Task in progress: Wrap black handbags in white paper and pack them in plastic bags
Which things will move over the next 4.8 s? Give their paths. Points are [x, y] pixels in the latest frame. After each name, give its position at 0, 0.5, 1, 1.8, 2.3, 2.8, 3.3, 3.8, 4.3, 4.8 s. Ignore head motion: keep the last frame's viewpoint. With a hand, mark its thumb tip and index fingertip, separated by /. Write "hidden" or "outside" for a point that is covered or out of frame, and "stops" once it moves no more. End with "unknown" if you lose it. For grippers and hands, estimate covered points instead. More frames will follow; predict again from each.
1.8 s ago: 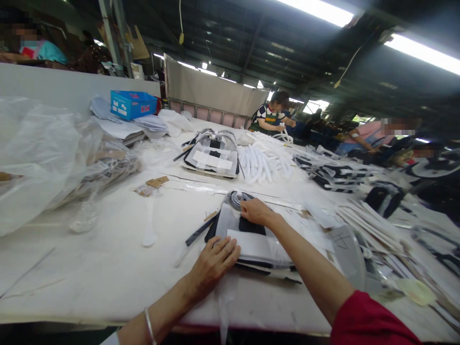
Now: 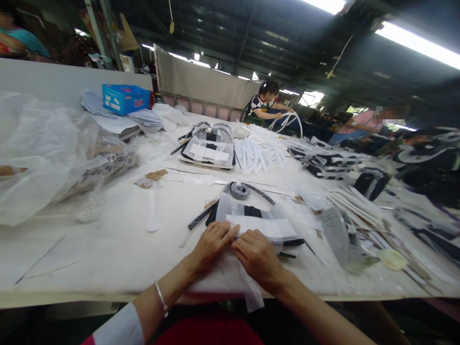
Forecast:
translucent white wrapping strip: [249, 286] [249, 284] [235, 277] [242, 234] [239, 240] [239, 240] [242, 232] [240, 230] [240, 220] [240, 219]
left hand: [228, 238]/[238, 227] [227, 237]/[239, 229] [228, 238]/[240, 231] [238, 248]/[238, 219] [233, 228]/[238, 223] [235, 237]/[238, 236] [237, 235]/[238, 237] [236, 230]/[241, 232] [237, 245]/[247, 233] [234, 242]/[248, 232]
right hand: [237, 245]/[237, 252] [256, 291]/[242, 282] [238, 299]/[229, 305] [239, 218]/[241, 223] [242, 241]/[243, 247] [242, 248]/[239, 256] [239, 215]/[242, 219] [238, 217]/[243, 221] [260, 205]/[258, 207] [385, 250]/[386, 259]

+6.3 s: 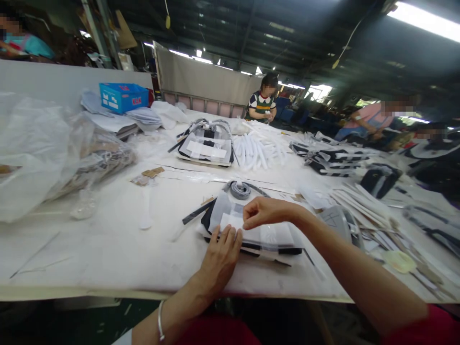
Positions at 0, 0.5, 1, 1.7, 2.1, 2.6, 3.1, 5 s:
black handbag wrapped in white paper: [252, 228] [252, 228] [252, 228] [252, 228] [252, 226] [265, 204] [263, 138] [207, 131]
left hand: [232, 245]/[241, 233] [234, 245]/[240, 232] [232, 245]/[240, 231] [232, 239]/[237, 221] [210, 211]/[206, 207] [224, 215]/[226, 213] [231, 224]/[236, 223] unknown
right hand: [246, 230]/[251, 229] [233, 220]/[236, 208] [234, 213]/[237, 199] [258, 238]/[258, 220] [238, 263]/[244, 229] [276, 218]/[274, 199] [269, 138]/[275, 127] [207, 154]/[207, 140]

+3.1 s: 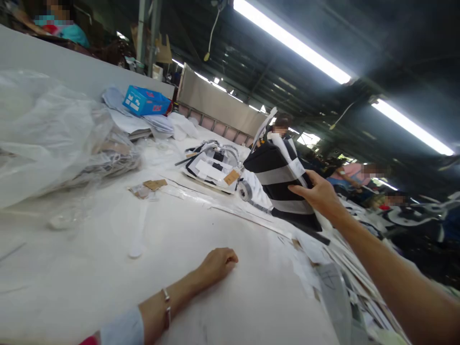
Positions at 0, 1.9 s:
black handbag wrapped in white paper: [282, 182] [221, 156]
right hand: [290, 185]/[295, 174] [215, 178]/[219, 164]

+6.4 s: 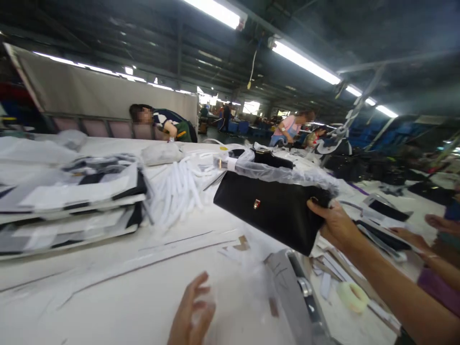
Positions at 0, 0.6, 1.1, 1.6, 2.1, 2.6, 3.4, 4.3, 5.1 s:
black handbag with gold clasp: [270, 206] outside outside outside outside outside outside outside outside
right hand: [307, 203]/[308, 196] outside outside [174, 313]/[181, 282] [134, 324]/[121, 323] [137, 336]/[138, 320] [147, 309]/[143, 299] outside outside

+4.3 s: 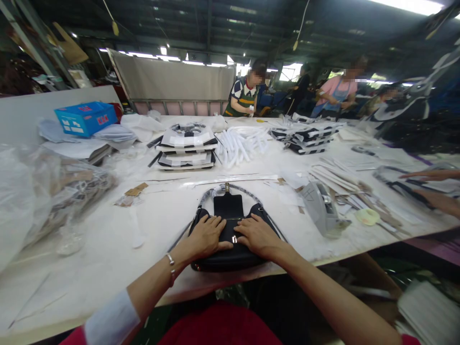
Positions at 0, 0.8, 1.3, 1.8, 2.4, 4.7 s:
left hand: [232, 245]/[227, 222] [236, 247]/[232, 230] [231, 260]/[237, 234] [223, 251]/[239, 234] [210, 252]/[228, 239] unknown
right hand: [236, 239]/[233, 231] [237, 243]/[235, 240] [242, 243]/[248, 240] [249, 249]/[239, 235] [241, 246]/[235, 239] outside

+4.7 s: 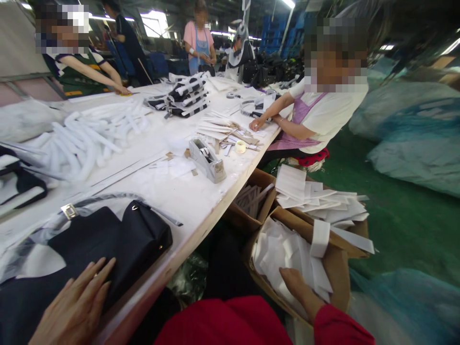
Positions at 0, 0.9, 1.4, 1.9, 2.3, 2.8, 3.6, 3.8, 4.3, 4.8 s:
black handbag with gold clasp: [83, 264] [83, 264] [83, 264] [83, 264] [83, 264] [83, 264] [89, 278] [94, 275] [95, 281] [104, 277]
white wrapping paper sheet: [286, 259] [104, 296] [93, 285] [42, 312] [42, 316] [55, 308] [51, 290] [60, 285] [58, 292] [73, 284]
right hand: [281, 275]/[280, 277] [56, 231]/[98, 214] [75, 244]/[80, 244] outside [39, 341]/[36, 317] [63, 316]/[66, 303] [63, 309]/[64, 296] [84, 293]/[74, 293] [74, 307]/[84, 303] [101, 295]/[97, 294]

